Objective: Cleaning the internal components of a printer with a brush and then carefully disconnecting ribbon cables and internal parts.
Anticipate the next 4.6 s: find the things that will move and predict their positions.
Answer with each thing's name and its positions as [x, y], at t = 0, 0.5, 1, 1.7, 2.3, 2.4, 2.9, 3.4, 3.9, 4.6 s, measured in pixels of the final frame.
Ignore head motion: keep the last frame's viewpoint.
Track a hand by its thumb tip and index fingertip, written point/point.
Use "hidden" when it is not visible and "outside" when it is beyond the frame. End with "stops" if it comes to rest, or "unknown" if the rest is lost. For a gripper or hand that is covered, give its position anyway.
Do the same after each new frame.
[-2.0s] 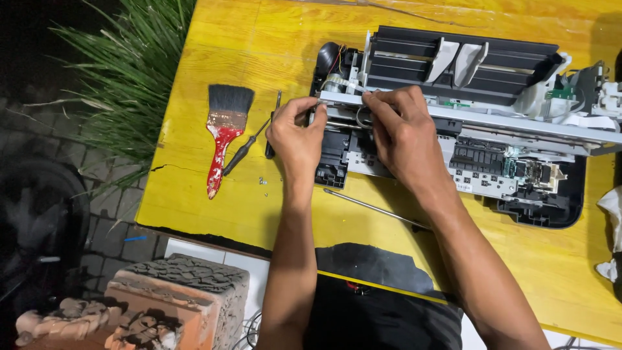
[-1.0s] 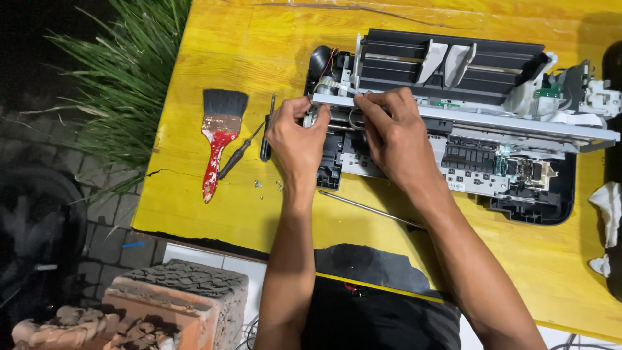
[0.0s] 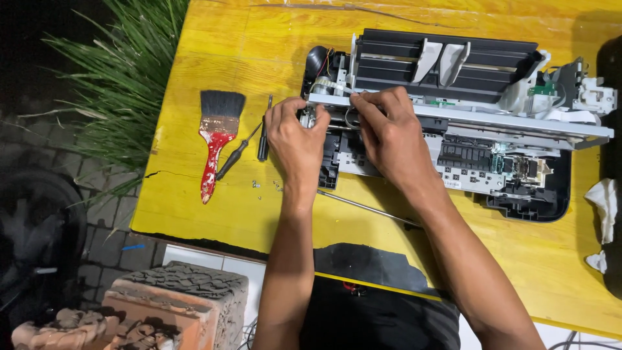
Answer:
small white plastic clip: [307, 118] [306, 116] [309, 111] [309, 107] [325, 120] [328, 122] [338, 126] [340, 125] [345, 131] [345, 126]
left hand: [315, 109]/[305, 106] [318, 111]/[304, 104] [307, 113]/[303, 101] [302, 108]/[303, 99] [317, 115]/[319, 110] [320, 118]/[320, 111] [336, 128]/[333, 117] [332, 124]/[336, 116] [338, 129]/[341, 126] [339, 128]/[340, 125]
right hand: [365, 116]/[351, 99] [365, 116]/[351, 100] [366, 117]/[352, 101] [347, 130]/[329, 114] [344, 132]/[339, 125] [342, 133]/[343, 127] [341, 129]/[348, 130] [368, 109]/[369, 106] [347, 131]/[351, 131] [343, 132]/[350, 120]

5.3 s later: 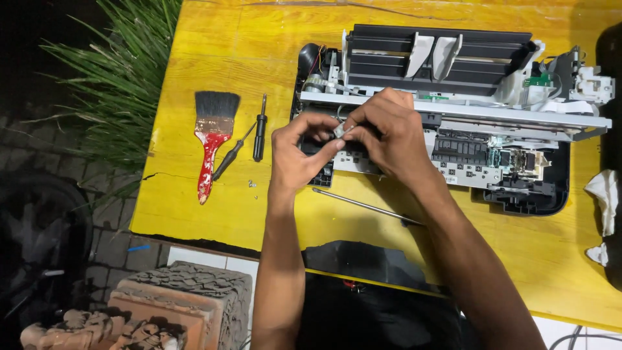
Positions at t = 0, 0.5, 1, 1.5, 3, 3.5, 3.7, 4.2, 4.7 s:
small white plastic clip: [339, 130] [325, 120] [291, 141] [248, 169] [235, 163] [262, 164] [264, 163] [304, 156] [348, 125]
left hand: [344, 142]/[337, 126] [315, 125]/[321, 123] [287, 144]/[285, 141] [244, 175]/[238, 172] [235, 170]/[226, 164] [262, 174]/[256, 163] [264, 172]/[259, 163] [307, 163]/[297, 153] [294, 132]/[296, 120]
right hand: [340, 131]/[348, 130] [338, 122]/[332, 108] [331, 131]/[323, 115] [331, 130]/[327, 121] [331, 130]/[328, 124] [332, 131]/[329, 125] [332, 131]/[328, 125] [324, 149]/[325, 131] [343, 124]/[347, 121]

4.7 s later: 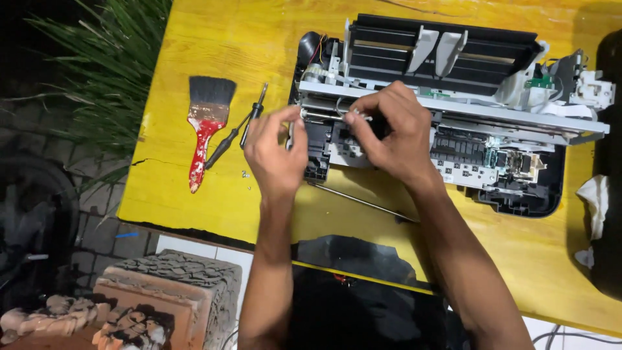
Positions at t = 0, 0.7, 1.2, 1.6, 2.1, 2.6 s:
small white plastic clip: [354, 116] [342, 123] [385, 92] [408, 109] hidden hidden
left hand: [297, 121]/[299, 108] [311, 101]/[313, 99] [318, 99]/[318, 99] [339, 115]/[341, 101] [334, 98]/[336, 99] [339, 121]/[329, 119]
right hand: [349, 114]/[353, 112] [340, 126]/[341, 118] [399, 81]/[399, 83] [414, 80]/[401, 88] [406, 82]/[397, 76] [384, 95]/[379, 90]

